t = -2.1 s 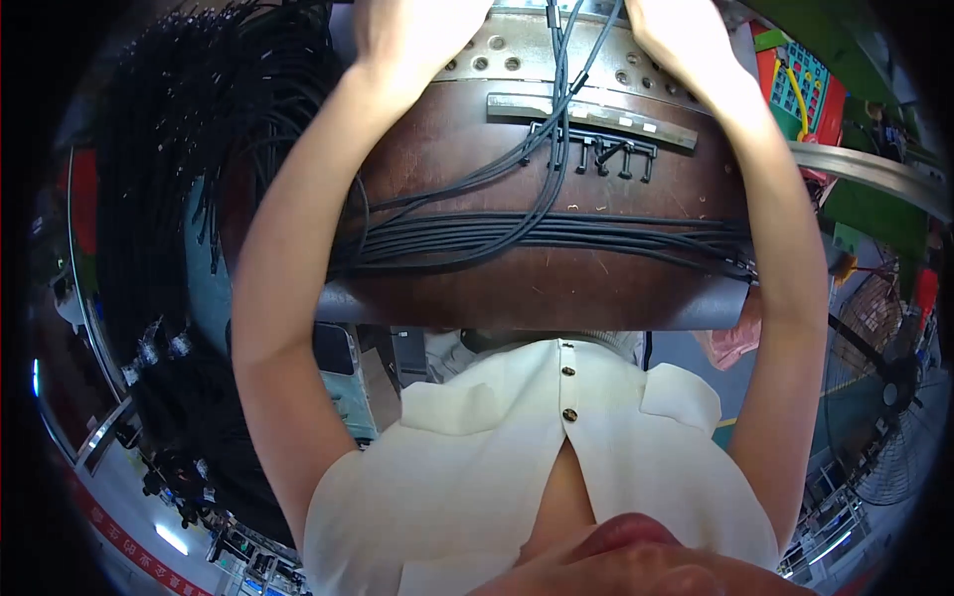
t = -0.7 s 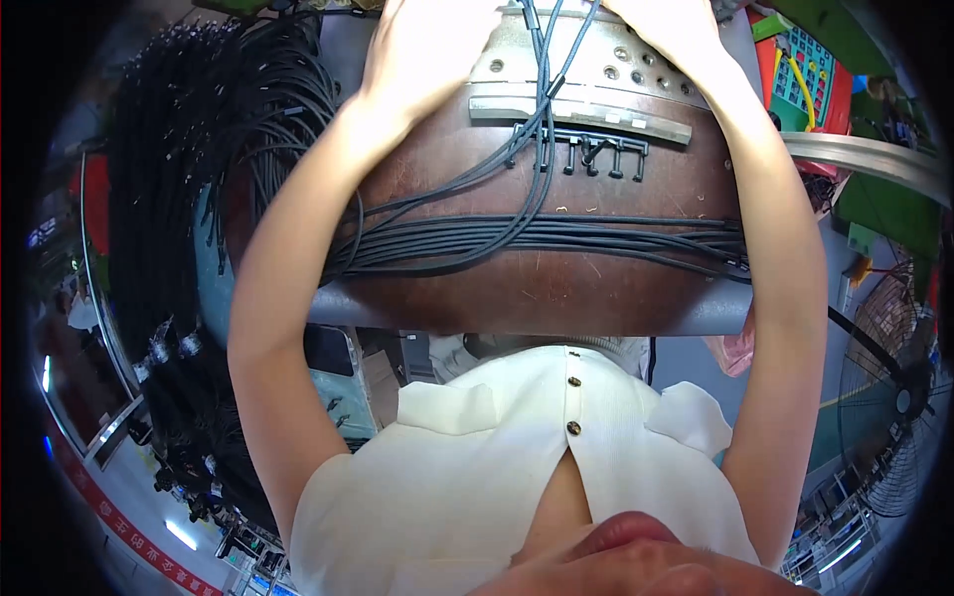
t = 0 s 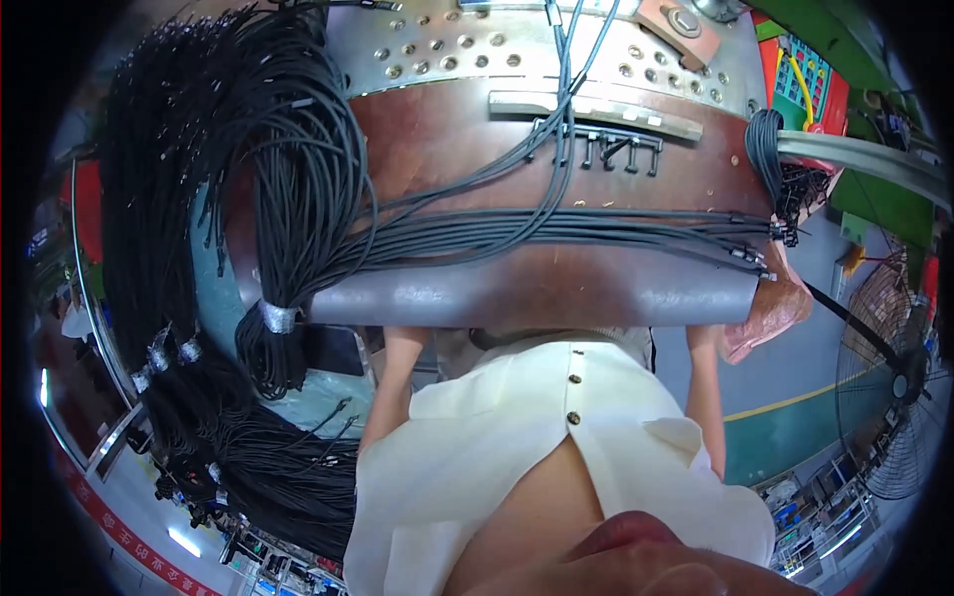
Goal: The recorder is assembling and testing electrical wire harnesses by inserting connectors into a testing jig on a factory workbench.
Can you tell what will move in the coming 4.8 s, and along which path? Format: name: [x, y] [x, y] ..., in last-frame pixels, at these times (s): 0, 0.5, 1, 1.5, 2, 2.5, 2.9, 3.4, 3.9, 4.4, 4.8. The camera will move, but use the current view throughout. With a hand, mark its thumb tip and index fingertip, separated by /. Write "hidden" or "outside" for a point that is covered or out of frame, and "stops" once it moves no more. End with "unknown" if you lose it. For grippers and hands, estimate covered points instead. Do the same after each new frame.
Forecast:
slotted metal jig bar: [596, 110] [596, 110] [596, 110] [596, 110] [596, 110] [596, 110] [596, 110] [608, 174] [621, 172] stops
black plastic comb-shaped runner: [595, 143] [595, 143] [595, 143] [821, 250] hidden hidden hidden hidden hidden hidden hidden
bunch of black cables: [648, 228] [648, 228] [648, 228] [622, 221] [756, 244] [627, 270] [573, 246] [564, 233] [574, 247] [597, 272] [591, 310]
left hand: [424, 298]/[412, 284] [416, 291]/[410, 274] [607, 321]/[629, 274] [576, 232]/[581, 206] [751, 258]/[737, 272] [633, 274]/[642, 271] [583, 248]/[617, 249] [579, 231]/[606, 235] [584, 240]/[608, 252] [590, 264]/[598, 308] [576, 295]/[565, 343]
right hand: [680, 305]/[692, 290] [688, 291]/[691, 281] [651, 182]/[675, 152] [806, 249]/[814, 243] [754, 286]/[752, 260] [704, 161]/[653, 162] [597, 212]/[584, 218] [644, 177]/[637, 148] [643, 168]/[646, 149] [629, 253]/[637, 241] [609, 298]/[620, 279]

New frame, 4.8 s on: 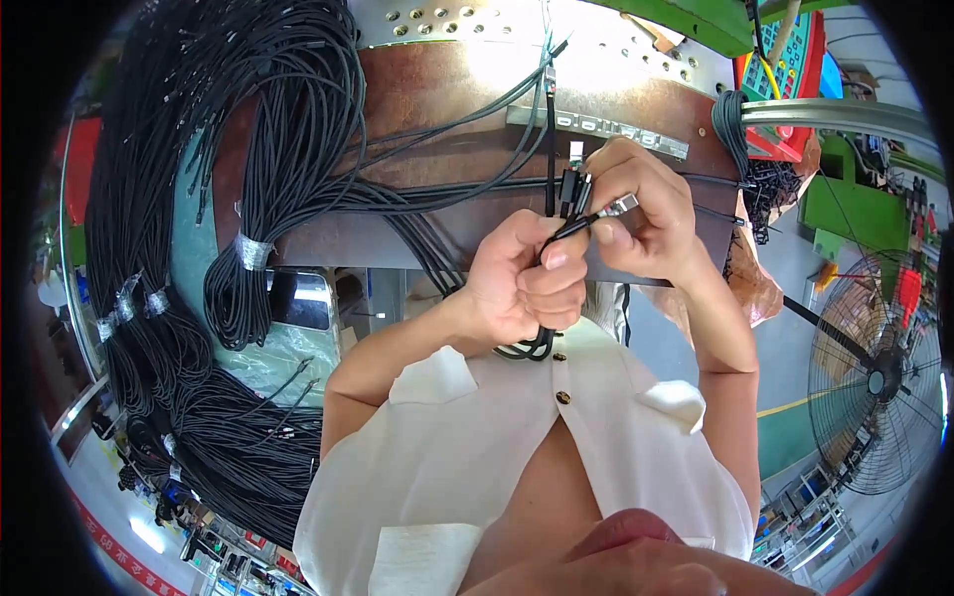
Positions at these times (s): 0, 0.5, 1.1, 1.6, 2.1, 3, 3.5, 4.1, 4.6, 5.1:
bunch of black cables: [566, 216] [543, 195] [559, 194] [644, 191] [448, 211] [477, 261] [524, 163] [518, 157] [537, 162] [556, 160]
left hand: [552, 214]/[540, 261] [532, 196]/[528, 243] [558, 190]/[581, 225] [650, 176]/[670, 211] [447, 219]/[450, 216] [475, 263]/[462, 274] [526, 150]/[566, 181] [522, 149]/[566, 162] [550, 164]/[575, 174] [572, 167]/[574, 195]
right hand: [584, 220]/[594, 199] [617, 176]/[620, 158] [618, 175]/[610, 148] [715, 188]/[726, 169] [662, 163]/[668, 142] [708, 174]/[712, 159] [593, 130]/[576, 111] [575, 133]/[572, 117] [610, 126]/[596, 107] [594, 129]/[599, 143]

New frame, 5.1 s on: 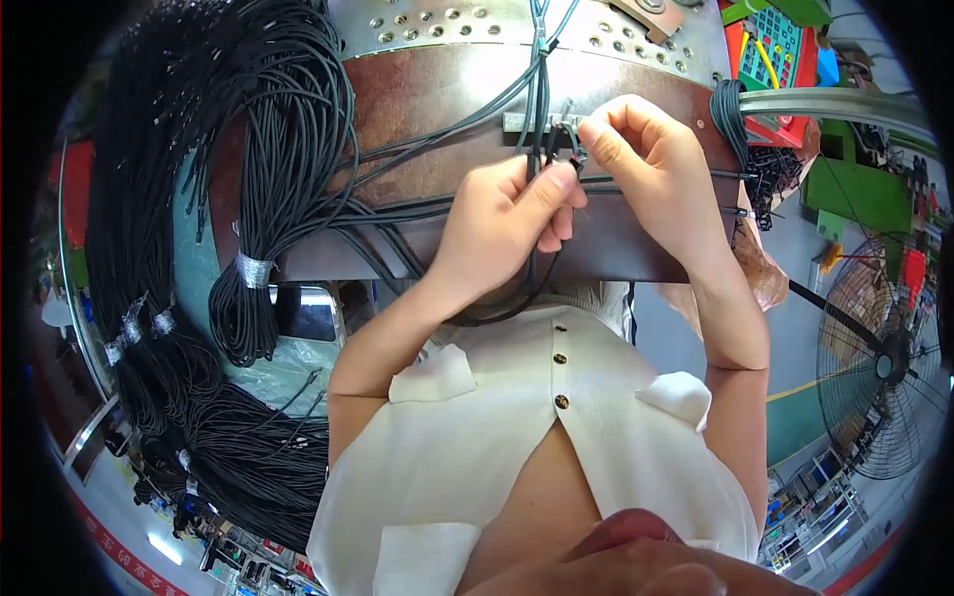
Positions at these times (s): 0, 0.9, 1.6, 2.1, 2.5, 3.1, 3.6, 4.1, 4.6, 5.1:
slotted metal jig bar: hidden hidden hidden hidden hidden hidden hidden outside outside [565, 8]
bunch of black cables: [525, 86] [525, 86] [525, 86] [525, 86] [525, 86] [525, 86] [525, 90] [537, 80] [525, 158] [282, 211]
bunch of black cables: [552, 164] [545, 174] [553, 170] [584, 209] [599, 212] [612, 208] stops
left hand: [568, 171]/[572, 198] [557, 178]/[576, 211] [536, 155]/[575, 167] [565, 208]/[572, 223] [599, 220]/[611, 268] [599, 243]/[606, 225] outside outside/[594, 25] [534, 79]/[542, 125] [230, 132]/[250, 174]
right hand: [588, 130]/[594, 143] [615, 133]/[617, 127] [602, 154]/[603, 143] [662, 139]/[654, 122] [632, 138]/[629, 128] [653, 142]/[647, 129] [653, 148]/[656, 136] outside outside [598, 23]/[591, 20]

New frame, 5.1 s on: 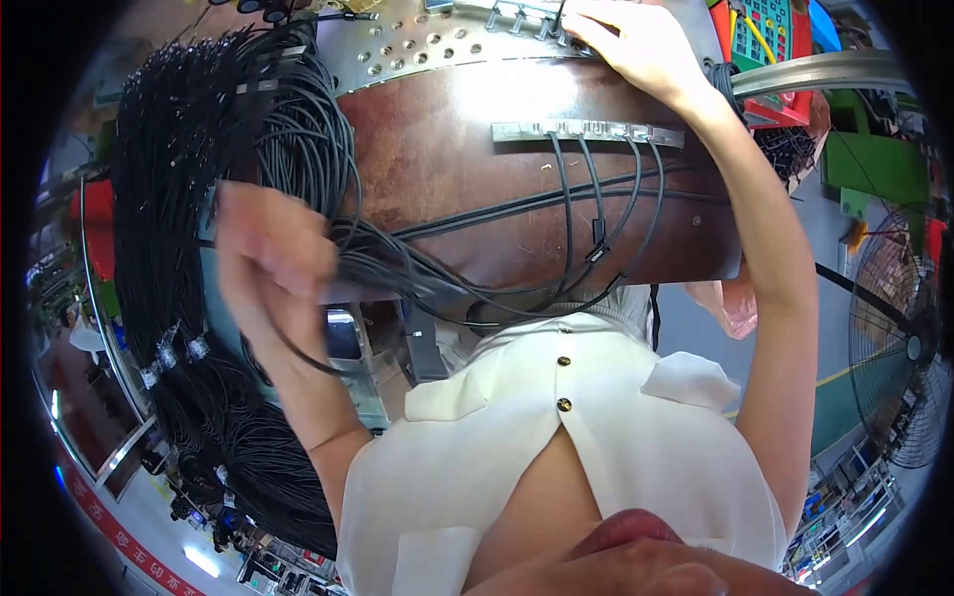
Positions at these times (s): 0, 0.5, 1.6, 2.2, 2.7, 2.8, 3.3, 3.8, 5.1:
slotted metal jig bar: [589, 131] [572, 129] hidden hidden outside outside stops
slotted metal jig bar: [537, 15] [543, 69] [551, 69] stops
black plastic comb-shaped runner: [534, 22] [547, 92] [557, 95] stops
bunch of black cables: [608, 216] [606, 212] [518, 61] [534, 69] [543, 72] [541, 72] stops
left hand: [233, 189]/[257, 225] [508, 154]/[506, 116] outside outside outside outside [446, 3]/outside [434, 315]/[428, 304] [421, 302]/[414, 282]
right hand: [569, 25]/[565, 22] [603, 120]/[602, 104] outside outside outside outside outside [709, 285]/[713, 265] [726, 261]/[732, 248]

